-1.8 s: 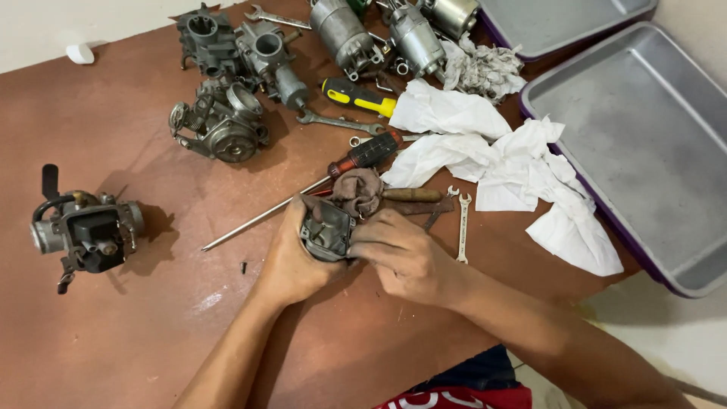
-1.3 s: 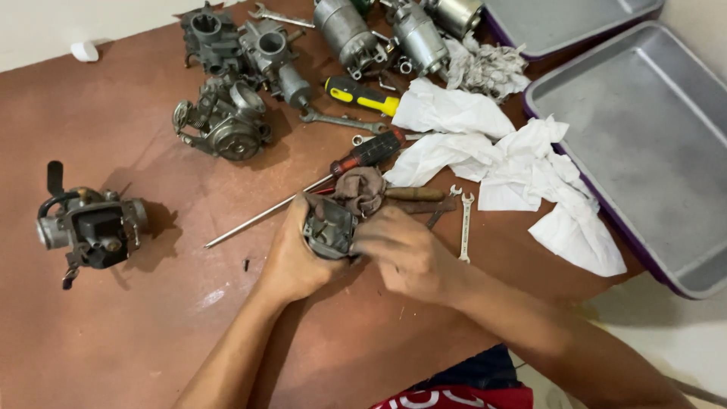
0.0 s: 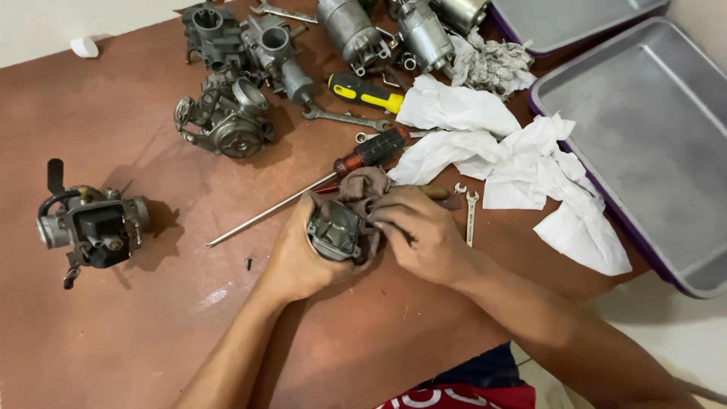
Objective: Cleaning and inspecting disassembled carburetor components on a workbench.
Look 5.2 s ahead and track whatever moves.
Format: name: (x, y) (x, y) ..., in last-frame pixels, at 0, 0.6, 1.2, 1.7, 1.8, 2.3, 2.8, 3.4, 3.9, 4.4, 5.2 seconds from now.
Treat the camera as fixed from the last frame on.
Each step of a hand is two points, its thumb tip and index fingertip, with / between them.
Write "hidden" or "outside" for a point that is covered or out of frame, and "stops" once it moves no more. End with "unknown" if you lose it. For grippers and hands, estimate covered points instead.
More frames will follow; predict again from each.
metal carburetor float bowl: (335, 231) (327, 222) (331, 221) (331, 223) (328, 220) (332, 222) (332, 223) (337, 228) (334, 228) (325, 228) (287, 209)
left hand: (362, 263)/(338, 209) (344, 260)/(324, 215) (353, 254)/(332, 211) (349, 256)/(329, 214) (345, 255)/(328, 213) (351, 255)/(329, 211) (353, 257)/(330, 216) (362, 257)/(336, 211) (357, 259)/(336, 212) (349, 263)/(315, 231) (331, 229)/(277, 204)
right hand: (380, 218)/(371, 220) (375, 217)/(369, 217) (374, 215)/(364, 214) (377, 212)/(368, 213) (375, 214)/(364, 217) (371, 225)/(365, 230) (369, 227)/(363, 232) (375, 233)/(363, 240) (372, 245)/(359, 250) (376, 236)/(368, 240) (408, 192)/(406, 188)

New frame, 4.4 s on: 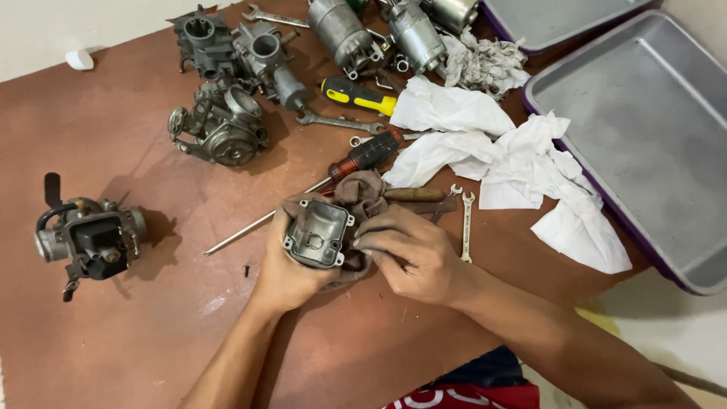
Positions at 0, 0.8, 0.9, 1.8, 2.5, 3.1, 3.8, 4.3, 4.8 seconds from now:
metal carburetor float bowl: (317, 234) (278, 216) (275, 215) (158, 206) (223, 59) (321, 107) (299, 115) (279, 114) (275, 118)
brown cloth rag: (360, 202) (360, 202) (360, 202) (336, 248) (339, 220) (339, 220) (339, 220) (339, 220) (335, 228)
long screwdriver with red and black handle: (331, 178) (331, 178) (331, 178) (331, 178) (331, 178) (331, 178) (331, 178) (295, 150) (256, 184)
left hand: (343, 269)/(306, 237) (323, 234)/(268, 212) (322, 232)/(263, 211) (157, 222)/(172, 187) (249, 67)/(224, 37) (354, 131)/(321, 99) (326, 129)/(301, 104) (310, 137)/(281, 98) (297, 133)/(275, 106)
right hand: (366, 242)/(358, 246) (400, 196)/(397, 192) (398, 201)/(395, 195) (335, 222)/(332, 215) (411, 171)/(395, 164) (459, 184)/(445, 177) (397, 145)/(371, 126) (333, 125)/(328, 110) (347, 189)/(349, 169)

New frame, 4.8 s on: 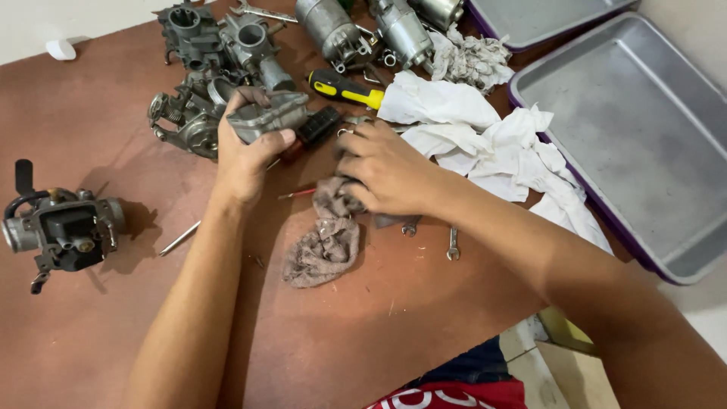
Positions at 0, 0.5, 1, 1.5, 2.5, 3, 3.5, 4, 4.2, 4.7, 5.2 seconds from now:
metal carburetor float bowl: (268, 117) (254, 117) (292, 134) (324, 154) (337, 151) (339, 152) (340, 157) (341, 153) (340, 148) (338, 140) (335, 149)
brown cloth rag: (329, 231) (334, 224) (346, 220) (358, 210) (365, 201) stops
wooden-handled pick tool: hidden hidden hidden hidden (548, 87) (513, 93) (478, 100) (443, 106) (430, 82) (443, 110) (447, 130)
left hand: (291, 133)/(268, 104) (271, 131)/(247, 102) (329, 159)/(292, 122) (335, 177)/(321, 142) (354, 177)/(334, 136) (350, 181)/(335, 131) (352, 178)/(334, 135) (355, 177)/(335, 134) (360, 166)/(335, 130) (354, 157)/(333, 120) (349, 168)/(329, 131)
right hand: (342, 191)/(345, 171) (348, 173)/(334, 174) (411, 191)/(401, 168) (441, 145)/(426, 133) (432, 138)/(449, 113) (404, 141)/(382, 121) (399, 146)/(379, 135) (407, 133)/(390, 134) (391, 131)/(386, 122) (381, 156)/(386, 148) (378, 162)/(388, 161)

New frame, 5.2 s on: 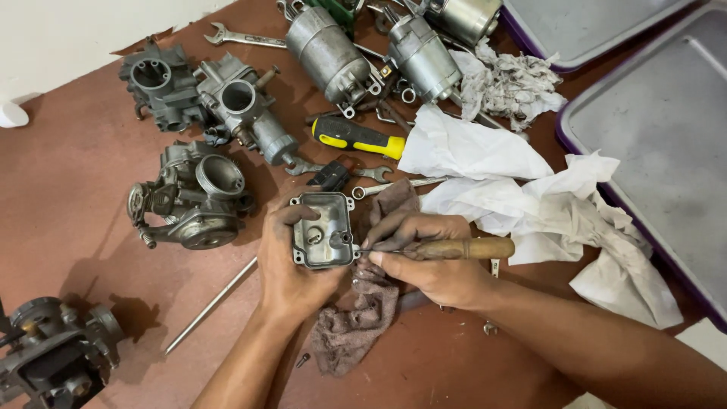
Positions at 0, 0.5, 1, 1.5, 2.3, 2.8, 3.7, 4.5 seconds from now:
wooden-handled pick tool: (454, 249) (459, 253) (460, 249) (455, 254) (457, 255) (458, 254) (475, 222) (474, 224)
left hand: (343, 245)/(315, 216) (341, 245)/(313, 221) (341, 241)/(314, 221) (334, 243)/(310, 229) (335, 243)/(309, 230) (334, 244)/(309, 232) (353, 255)/(322, 232) (352, 258)/(322, 231)
right hand: (374, 262)/(385, 257) (374, 262)/(386, 259) (374, 259)/(386, 259) (371, 264)/(379, 263) (370, 265)/(380, 265) (371, 263)/(383, 261) (384, 226)/(392, 224) (380, 234)/(390, 232)

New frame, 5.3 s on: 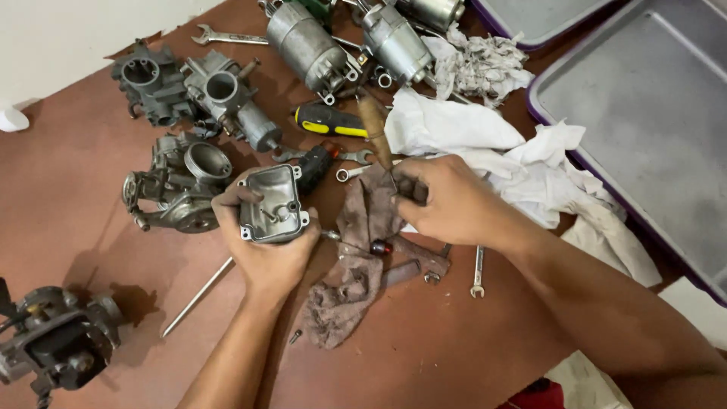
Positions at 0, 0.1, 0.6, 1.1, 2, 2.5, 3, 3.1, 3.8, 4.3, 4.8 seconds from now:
metal carburetor float bowl: (271, 204) (271, 207) (275, 206) (287, 217) (295, 212) (296, 217) (297, 216) (296, 216) (316, 223) stops
wooden-handled pick tool: (377, 139) (373, 147) (359, 163) stops
small piece of sandpaper: (399, 274) (399, 274) (399, 274) (391, 262) (346, 246) (349, 248) (349, 254) (346, 254) hidden hidden hidden
left hand: (317, 213)/(255, 202) (321, 217)/(258, 206) (317, 215)/(263, 197) (323, 217)/(257, 186) (322, 204)/(271, 187) (320, 200)/(271, 191) (327, 200)/(271, 184) (330, 203)/(270, 185) (333, 213)/(296, 203) (335, 215)/(303, 203) (337, 212)/(299, 196)
right hand: (401, 207)/(399, 201) (403, 203)/(405, 198) (400, 240)/(401, 229) (398, 279)/(389, 269) (336, 224)/(334, 212) (336, 222)/(336, 220) (326, 238)/(330, 234) (325, 234)/(330, 240) (343, 184)/(335, 180) (340, 177)/(337, 187) (338, 182)/(340, 189)

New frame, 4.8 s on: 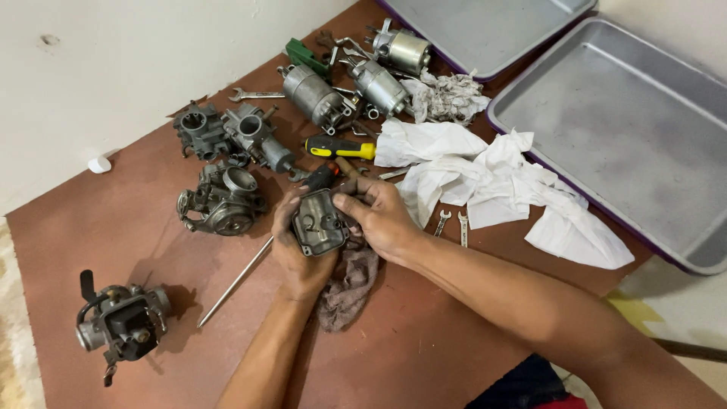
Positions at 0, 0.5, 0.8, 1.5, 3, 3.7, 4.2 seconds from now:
metal carburetor float bowl: (318, 223) (326, 226) (322, 226) (318, 224) (301, 219) (305, 219) (317, 228)
left hand: (333, 217)/(300, 199) (338, 222)/(310, 202) (337, 219)/(303, 198) (331, 213)/(299, 197) (324, 221)/(253, 181) (336, 220)/(257, 179) (340, 228)/(278, 185)
right hand: (332, 191)/(334, 198) (331, 178)/(332, 193) (330, 184)/(330, 196) (331, 184)/(332, 199) (347, 212)/(315, 193) (357, 234)/(336, 232) (334, 263)/(323, 242)

